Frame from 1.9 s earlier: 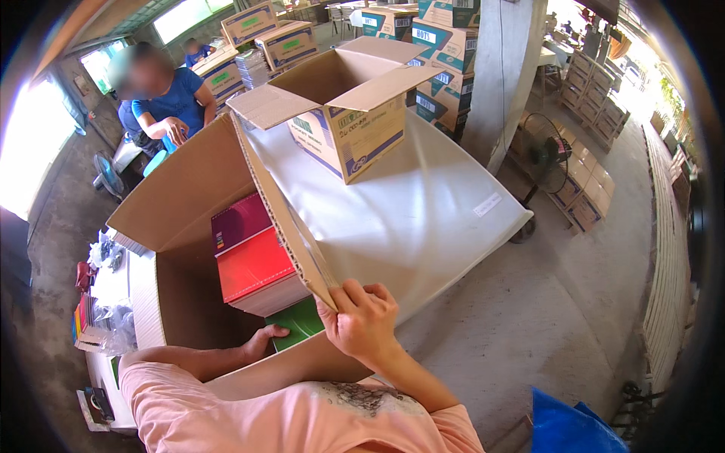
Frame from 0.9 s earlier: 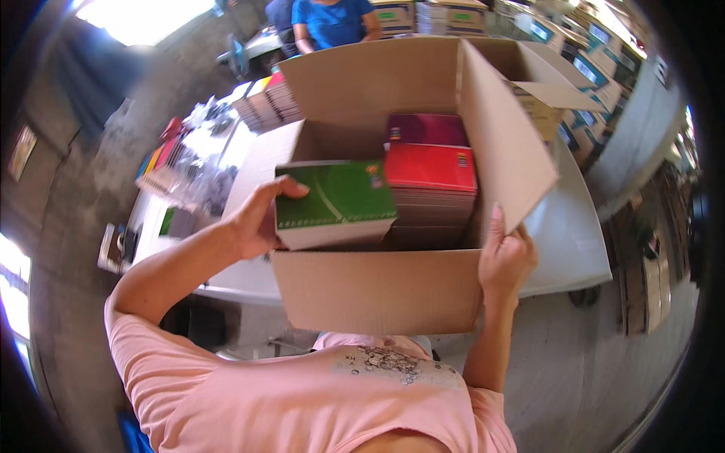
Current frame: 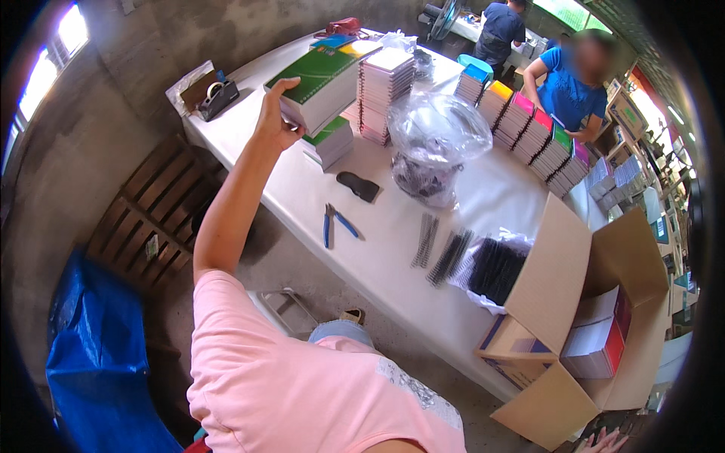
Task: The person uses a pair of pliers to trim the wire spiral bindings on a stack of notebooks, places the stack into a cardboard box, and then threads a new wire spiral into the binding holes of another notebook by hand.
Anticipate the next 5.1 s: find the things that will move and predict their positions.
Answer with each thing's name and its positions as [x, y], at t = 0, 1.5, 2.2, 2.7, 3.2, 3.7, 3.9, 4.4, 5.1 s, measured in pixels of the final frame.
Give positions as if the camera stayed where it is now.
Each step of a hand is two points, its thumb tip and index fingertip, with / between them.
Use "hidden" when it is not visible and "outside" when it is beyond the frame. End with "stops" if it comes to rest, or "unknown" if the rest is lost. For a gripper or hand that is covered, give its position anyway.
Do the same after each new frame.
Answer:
thick stack of green notebooks: [316, 87] [309, 110] stops
left hand: [295, 80]/[297, 87] [274, 93]/[287, 100] [603, 279]/[618, 251] [525, 342]/[508, 334] [516, 358]/[499, 362] [515, 356]/[500, 359] unknown

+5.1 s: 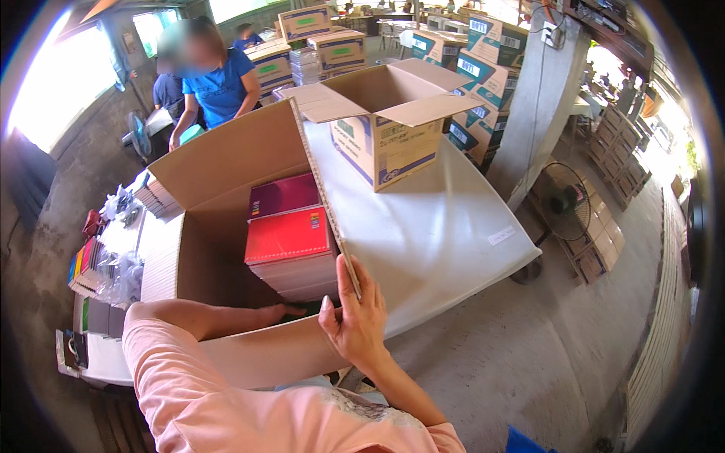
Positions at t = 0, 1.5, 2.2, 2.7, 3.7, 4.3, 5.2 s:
thin stack of green notebooks: hidden [100, 381] [118, 375] [101, 352] [69, 317] [74, 313] [78, 313]
right hand: [327, 301]/[344, 257] [174, 432]/[149, 387] [141, 388]/[151, 349] [120, 349]/[121, 343] [80, 308]/[89, 306] [85, 301]/[92, 302] [82, 308]/[101, 296]

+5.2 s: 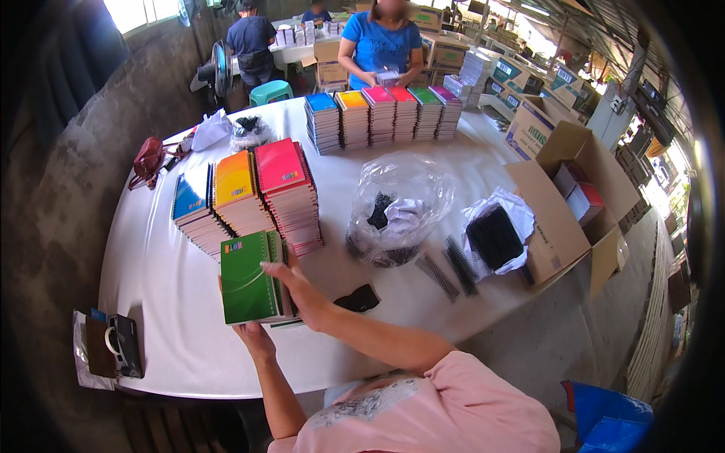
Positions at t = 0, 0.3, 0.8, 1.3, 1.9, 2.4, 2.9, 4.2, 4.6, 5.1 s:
white plastic stool: outside outside outside outside outside outside outside [392, 434] stops
left hand: [245, 323]/[225, 289] [229, 327]/[206, 290] [307, 380]/[297, 374] [347, 384]/[350, 369] [349, 378]/[352, 365] [344, 377]/[348, 365] [348, 377]/[351, 364] [341, 390]/[343, 384] [338, 390]/[338, 385] [338, 392]/[339, 390]
right hand: [267, 265]/[280, 245] [280, 269]/[289, 246] [384, 337]/[361, 327] [357, 398]/[350, 382] [362, 412]/[358, 402] [353, 396]/[346, 386] [346, 383]/[341, 375] [412, 417]/[428, 424] [421, 397]/[427, 404] [431, 405]/[433, 409]

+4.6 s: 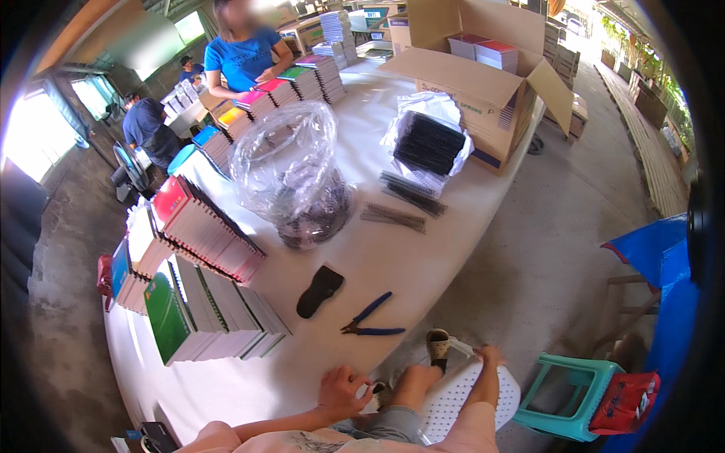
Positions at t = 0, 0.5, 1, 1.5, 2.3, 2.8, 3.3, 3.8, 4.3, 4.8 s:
white plastic stool: [467, 399] [470, 393] [484, 374] [503, 354] hidden hidden hidden hidden hidden hidden
left hand: [368, 391]/[364, 387] [370, 393]/[368, 390] [374, 392]/[366, 390] [369, 399]/[364, 397] [389, 376]/[388, 370] [469, 359]/[466, 358] [435, 362]/[432, 361] [410, 364]/[404, 361] [430, 333]/[419, 325] [386, 338]/[381, 335]
right hand: [475, 348]/[486, 351] [490, 349]/[494, 353] [500, 331]/[507, 330] [478, 341]/[480, 339] [483, 323]/[482, 322] [435, 269]/[437, 262] [452, 269]/[450, 260] [447, 274]/[448, 264] [435, 295]/[435, 290] [432, 285]/[434, 279]

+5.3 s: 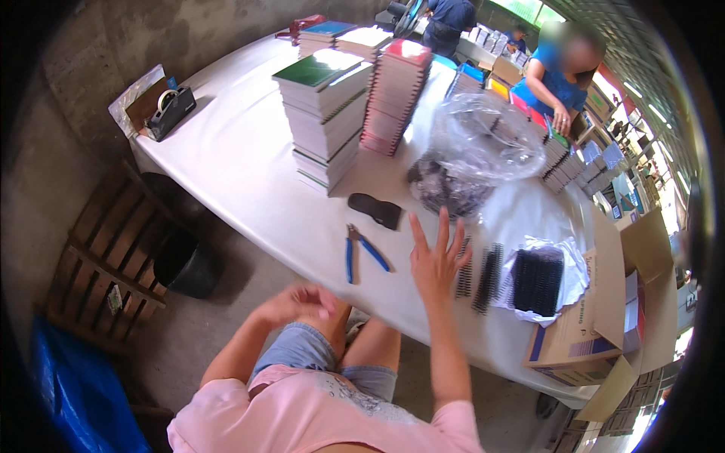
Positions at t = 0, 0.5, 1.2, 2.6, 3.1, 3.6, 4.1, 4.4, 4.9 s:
thick stack of green notebooks: [324, 127] [324, 127] [324, 125] [409, 159] [418, 165] stops
thin stack of green notebooks: [321, 71] [321, 71] [319, 79] [419, 123] [425, 115] hidden hidden hidden hidden
green notebook: hidden hidden hidden [417, 122] [426, 112] [467, 122] [385, 280] [396, 288] [388, 279]
black wire spiral: hidden hidden hidden hidden hidden hidden [467, 264] [467, 264] [474, 250]
clear plastic bag of wire scraps: [471, 156] [493, 154] [520, 150] stops
black rubber pad: [375, 211] [375, 211] [374, 215] [448, 203] stops
blue-handled pliers: [360, 249] [360, 249] [354, 246] [438, 227] stops
left hand: [327, 318]/[332, 304] [309, 207]/[307, 157] [317, 198]/[323, 173] [390, 232]/[390, 203] [378, 193]/[357, 122] [424, 170]/[415, 122] [404, 303]/[404, 271] [416, 311]/[399, 274] [414, 300]/[397, 275]
right hand: [425, 248]/[418, 215] [455, 189]/[446, 172] [340, 246]/[355, 208] [460, 110]/[461, 125] [429, 120]/[444, 130] [468, 138]/[476, 130] [399, 307]/[400, 278] [469, 253]/[490, 237] [480, 260]/[480, 251]

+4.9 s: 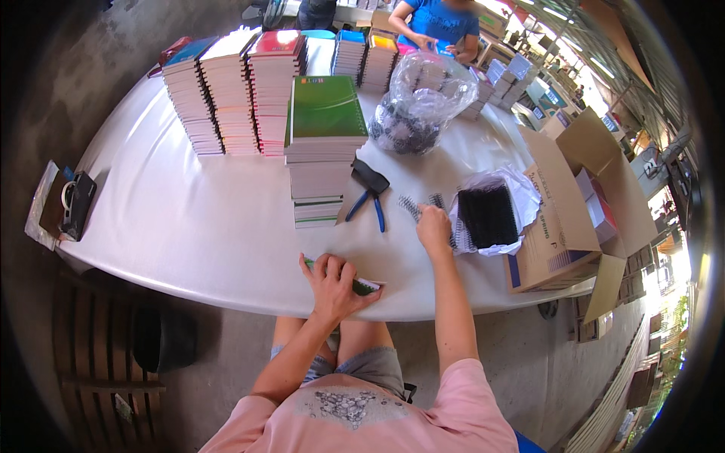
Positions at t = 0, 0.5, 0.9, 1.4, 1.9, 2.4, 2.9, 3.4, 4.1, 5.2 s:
green notebook: [344, 277] [349, 276] [341, 278] [343, 273] [343, 284] [339, 281] [334, 282] [334, 288] [339, 300] [351, 291]
black wire spiral: [415, 212] [419, 240] [395, 280] [394, 283] [392, 295] [394, 286] [380, 288] [392, 311] [387, 320] [393, 322]
black rubber pad: [369, 177] [369, 177] [369, 177] [369, 177] [369, 177] [369, 177] [369, 177] [369, 177] hidden [379, 312]
left hand: [378, 286]/[351, 270] [381, 286]/[359, 271] [375, 287]/[358, 277] [380, 287]/[357, 272] [374, 297]/[358, 273] [368, 290]/[350, 276] [367, 288]/[347, 277] [361, 303]/[340, 286] [366, 313]/[346, 295] [371, 307]/[347, 286]
right hand: [424, 217]/[420, 208] [420, 239]/[417, 224] [396, 282]/[389, 271] [386, 287]/[385, 274] [382, 299]/[384, 284] [374, 289]/[377, 279] [369, 287]/[374, 283] [386, 280]/[380, 267] [360, 183]/[370, 164] [396, 284]/[384, 279]

